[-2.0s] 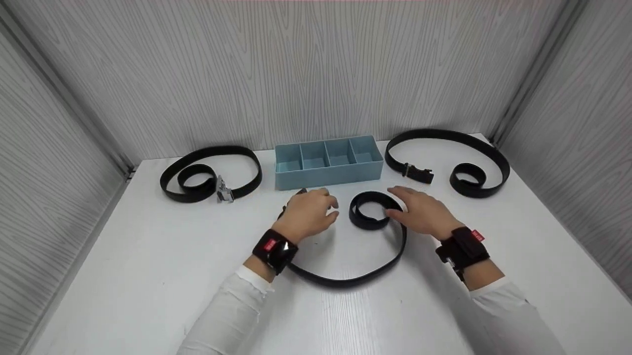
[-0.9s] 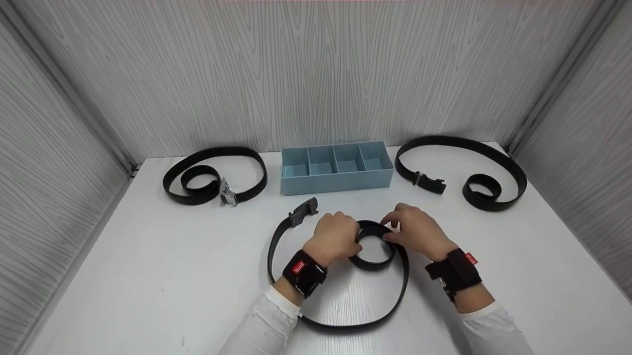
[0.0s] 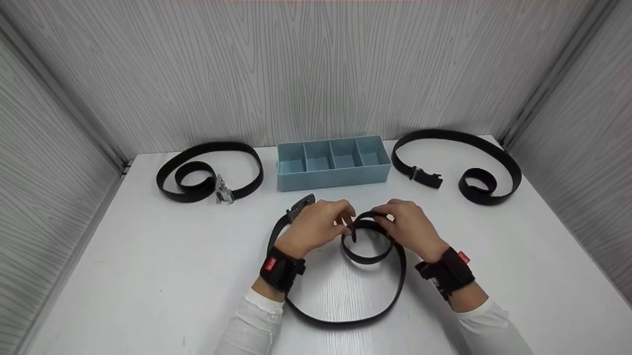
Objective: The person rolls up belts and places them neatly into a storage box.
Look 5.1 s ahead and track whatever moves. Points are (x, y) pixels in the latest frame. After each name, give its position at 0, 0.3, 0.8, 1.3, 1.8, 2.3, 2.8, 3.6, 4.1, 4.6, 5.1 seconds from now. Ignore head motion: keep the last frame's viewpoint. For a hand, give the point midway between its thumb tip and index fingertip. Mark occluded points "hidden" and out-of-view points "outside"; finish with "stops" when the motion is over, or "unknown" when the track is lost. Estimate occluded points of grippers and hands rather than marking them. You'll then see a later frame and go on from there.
black belt with dark metal buckle: (354, 257) (352, 258) (345, 252) (342, 252) (342, 250) (342, 253) (339, 249) (340, 253) (339, 254) (342, 256) (337, 252)
left hand: (348, 218) (353, 217) (348, 208) (344, 205) (349, 217) (351, 217) (351, 210) (351, 214) (347, 214) (348, 217) (338, 205)
right hand: (368, 211) (365, 214) (360, 211) (358, 212) (359, 208) (360, 211) (361, 207) (358, 208) (356, 208) (357, 218) (355, 203)

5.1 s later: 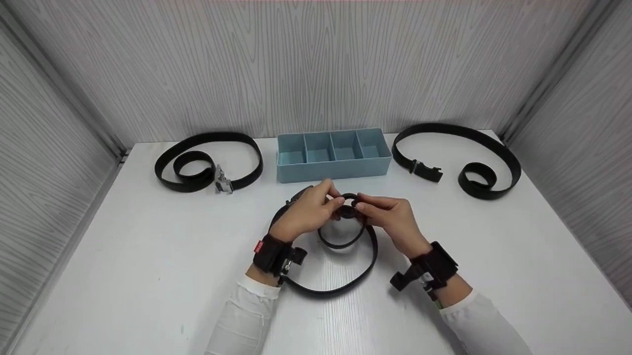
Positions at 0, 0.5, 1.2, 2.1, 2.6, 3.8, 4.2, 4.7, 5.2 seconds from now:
left hand: (338, 196) (345, 211) (337, 196) (341, 208) (336, 195) (338, 192) (344, 206) (341, 198) (343, 202)
right hand: (355, 195) (358, 208) (355, 195) (353, 205) (354, 196) (356, 194) (356, 206) (355, 196) (357, 199)

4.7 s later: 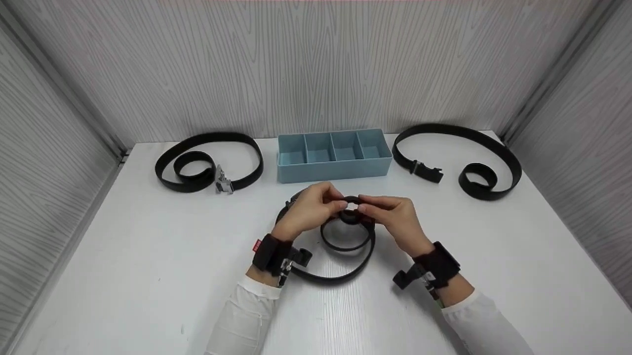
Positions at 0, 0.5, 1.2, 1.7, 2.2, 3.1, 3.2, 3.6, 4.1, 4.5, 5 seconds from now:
black belt with dark metal buckle: (340, 239) (342, 239) (339, 234) (343, 235) (340, 234) (344, 237) (344, 236) (342, 226) (345, 232) (344, 228) (345, 226)
left hand: (341, 198) (344, 203) (339, 195) (345, 203) (343, 199) (348, 210) (347, 206) (341, 192) (347, 205) (345, 197) (344, 197)

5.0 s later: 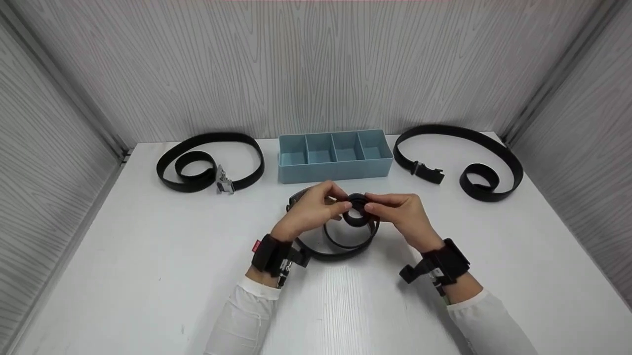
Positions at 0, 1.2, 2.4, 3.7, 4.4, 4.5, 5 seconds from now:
left hand: (345, 197) (346, 203) (347, 204) (349, 210) (345, 196) (346, 197) (350, 214)
right hand: (362, 195) (362, 200) (359, 201) (360, 209) (362, 193) (362, 195) (359, 210)

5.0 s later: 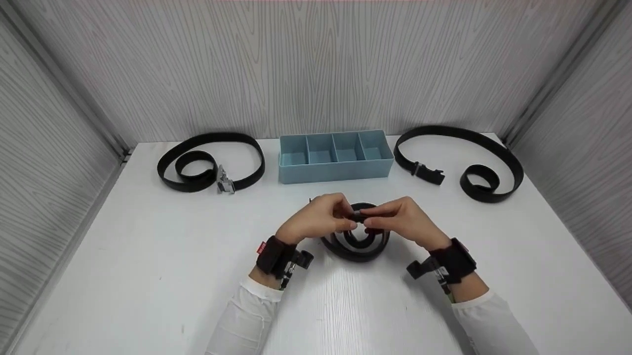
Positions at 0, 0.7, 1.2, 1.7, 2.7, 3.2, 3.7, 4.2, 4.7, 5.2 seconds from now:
black belt with dark metal buckle: (357, 233) (354, 223) (353, 227) (352, 220) (351, 222) (357, 235) (353, 223) (356, 234) (352, 220) (356, 232)
left hand: (350, 215) (346, 199) (347, 201) (344, 194) (343, 193) (349, 210) (343, 195) (349, 207) (343, 191) (348, 203)
right hand: (360, 211) (363, 197) (361, 198) (364, 193) (363, 192) (362, 205) (364, 192) (364, 203) (365, 191) (362, 201)

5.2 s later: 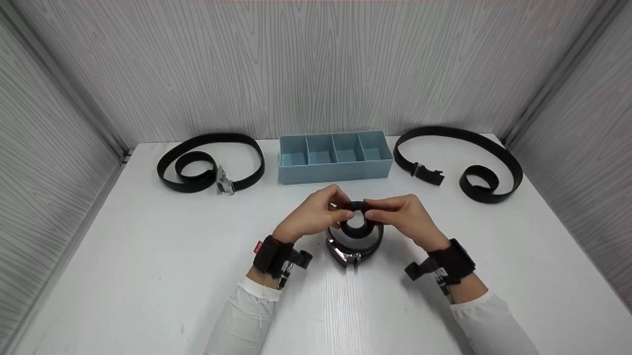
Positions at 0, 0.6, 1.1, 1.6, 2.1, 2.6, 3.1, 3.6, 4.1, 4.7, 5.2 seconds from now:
black belt with dark metal buckle: (355, 233) (352, 221) (355, 232) (354, 222) (355, 233) (354, 222) (357, 235) (356, 222) (358, 230) (357, 220) (356, 231)
left hand: (347, 203) (343, 192) (346, 201) (343, 193) (345, 201) (343, 191) (349, 204) (345, 190) (349, 200) (345, 191) (349, 202)

